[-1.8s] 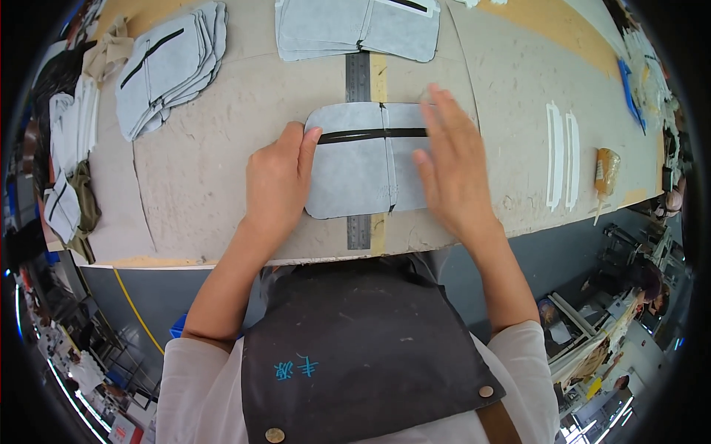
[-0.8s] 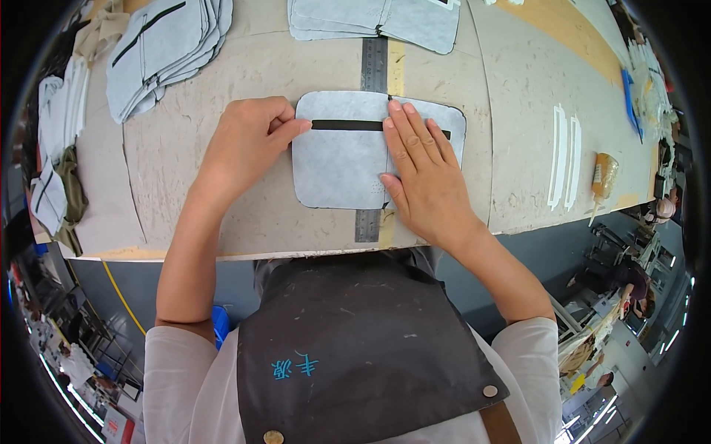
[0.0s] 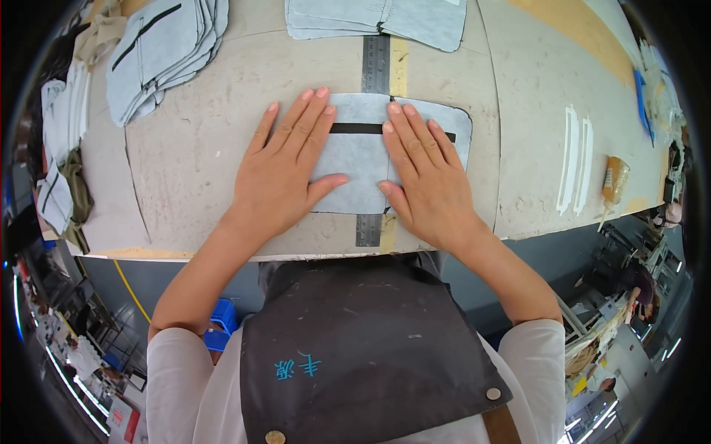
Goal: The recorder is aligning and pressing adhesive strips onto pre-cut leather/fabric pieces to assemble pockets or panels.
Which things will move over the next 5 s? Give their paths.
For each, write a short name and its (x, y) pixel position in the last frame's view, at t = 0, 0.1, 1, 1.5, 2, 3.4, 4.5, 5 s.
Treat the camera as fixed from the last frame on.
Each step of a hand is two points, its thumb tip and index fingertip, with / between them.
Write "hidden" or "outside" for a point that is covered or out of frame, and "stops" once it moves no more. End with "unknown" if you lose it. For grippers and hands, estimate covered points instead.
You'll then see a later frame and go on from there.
white slotted adhesive strip: (569, 159) (569, 159) (569, 159) (569, 159) (559, 146) (423, 130) (391, 115) (391, 115)
left hand: (334, 179)/(330, 108) (332, 178)/(319, 109) (383, 193)/(384, 119) (455, 175)/(485, 134) (534, 208)/(548, 193) (304, 113)/(306, 111) (307, 108)/(292, 112) (307, 109)/(294, 116)
right hand: (382, 184)/(387, 127) (385, 183)/(387, 125) (411, 171)/(438, 112) (572, 212)/(563, 193) (565, 223)/(553, 205) (490, 146)/(489, 137) (469, 123)/(468, 127) (468, 122)/(469, 129)

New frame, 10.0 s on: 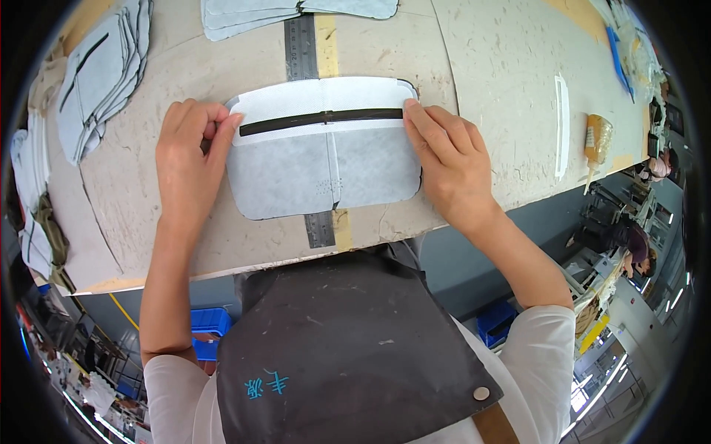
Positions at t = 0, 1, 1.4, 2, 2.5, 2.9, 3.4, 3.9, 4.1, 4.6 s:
left hand: (232, 117)/(221, 120) (236, 164)/(244, 141) (278, 156)/(286, 141) (350, 149)/(359, 128) (350, 143)/(357, 126) (354, 141)/(360, 129) (264, 150)/(260, 135) (267, 147)/(262, 141) (266, 149)/(260, 141) (257, 188)/(269, 156)
right hand: (426, 153)/(414, 121) (441, 147)/(426, 116) (432, 143)/(423, 118) (422, 155)/(413, 126) (418, 160)/(410, 127) (422, 156)/(402, 131) (417, 157)/(395, 123) (378, 166)/(350, 135) (372, 166)/(345, 131) (417, 175)/(395, 141)

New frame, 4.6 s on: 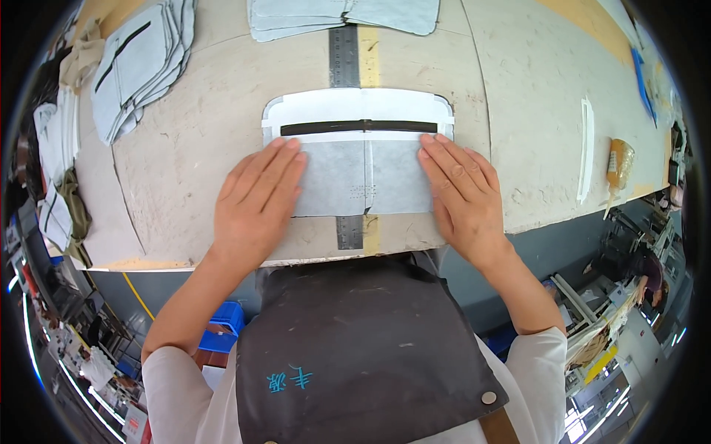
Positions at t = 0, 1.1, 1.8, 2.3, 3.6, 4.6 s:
left hand: (288, 187)/(303, 157) (343, 111)/(356, 83) (352, 112)/(357, 102) (363, 99)/(360, 97) (399, 92)/(376, 92) (367, 89)/(351, 81)
right hand: (444, 188)/(424, 153) (449, 89)/(436, 67) (384, 92)/(388, 87) (398, 71)/(398, 64) (423, 158)/(416, 133) (413, 155)/(395, 128)

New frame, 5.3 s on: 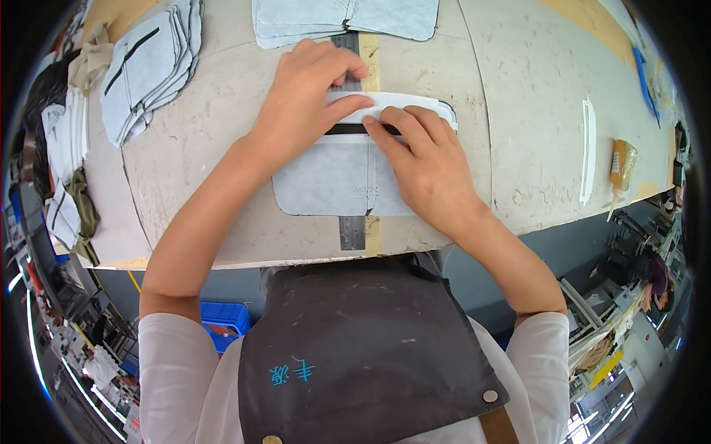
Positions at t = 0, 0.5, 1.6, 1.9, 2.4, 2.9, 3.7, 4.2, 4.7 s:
gray fabric panel with slit: (364, 155) (364, 155) (364, 155) (364, 155) (364, 155) (352, 158) (350, 170) (357, 160) (376, 154)
white slotted adhesive strip: (362, 114) (364, 114) (366, 117) (366, 117) (366, 117) (354, 115) (348, 125) (355, 122) (379, 118)
left hand: (362, 100)/(353, 83) (299, 115)/(291, 110) (302, 183)/(293, 117) (285, 191)/(290, 130) (295, 123)/(303, 78) (291, 110)/(290, 110) (267, 105)/(273, 103) (256, 111)/(265, 112) (278, 130)/(286, 127)
right hand: (397, 155)/(373, 123) (396, 153)/(366, 124) (414, 166)/(415, 109) (430, 176)/(434, 121) (466, 142)/(466, 99) (445, 128)/(440, 111) (442, 150)/(436, 126) (455, 147)/(451, 118) (473, 121)/(472, 100)

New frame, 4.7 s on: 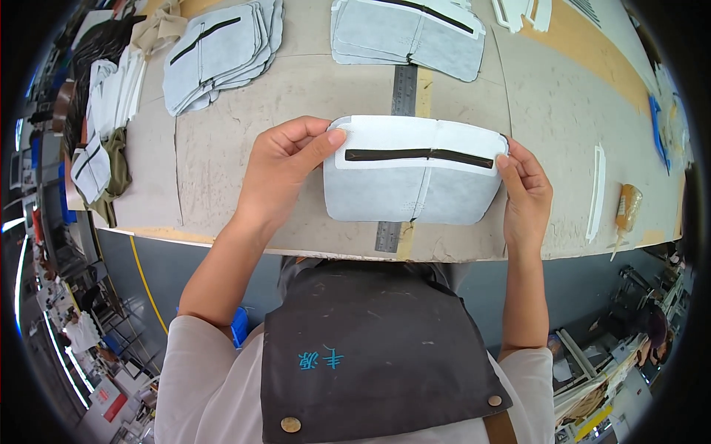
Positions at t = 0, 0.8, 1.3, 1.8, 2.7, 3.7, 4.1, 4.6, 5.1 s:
gray fabric panel with slit: (416, 171) (412, 35) stops
white slotted adhesive strip: (422, 141) (416, 3) (416, 3) (416, 3) (416, 3) hidden hidden hidden hidden
gray fabric panel with slit: (210, 55) (210, 55) (208, 51) (199, 49) (406, 172) (411, 185) stops
left hand: (339, 133)/(343, 133) (249, 57)/(238, 52) (254, 62)/(249, 55) (227, 55)/(226, 47) (345, 133)/(333, 149) (346, 148)/(329, 157) (345, 144)/(326, 155) (339, 150)/(322, 159) (336, 149)/(322, 145)
right hand: (499, 155)/(499, 137) (487, 18)/(500, 8) (415, 66)/(414, 44) (430, 116)/(424, 96) (478, 146)/(476, 170) (401, 206)/(417, 151) (414, 202)/(422, 149) (405, 207)/(411, 157) (411, 203)/(413, 158)

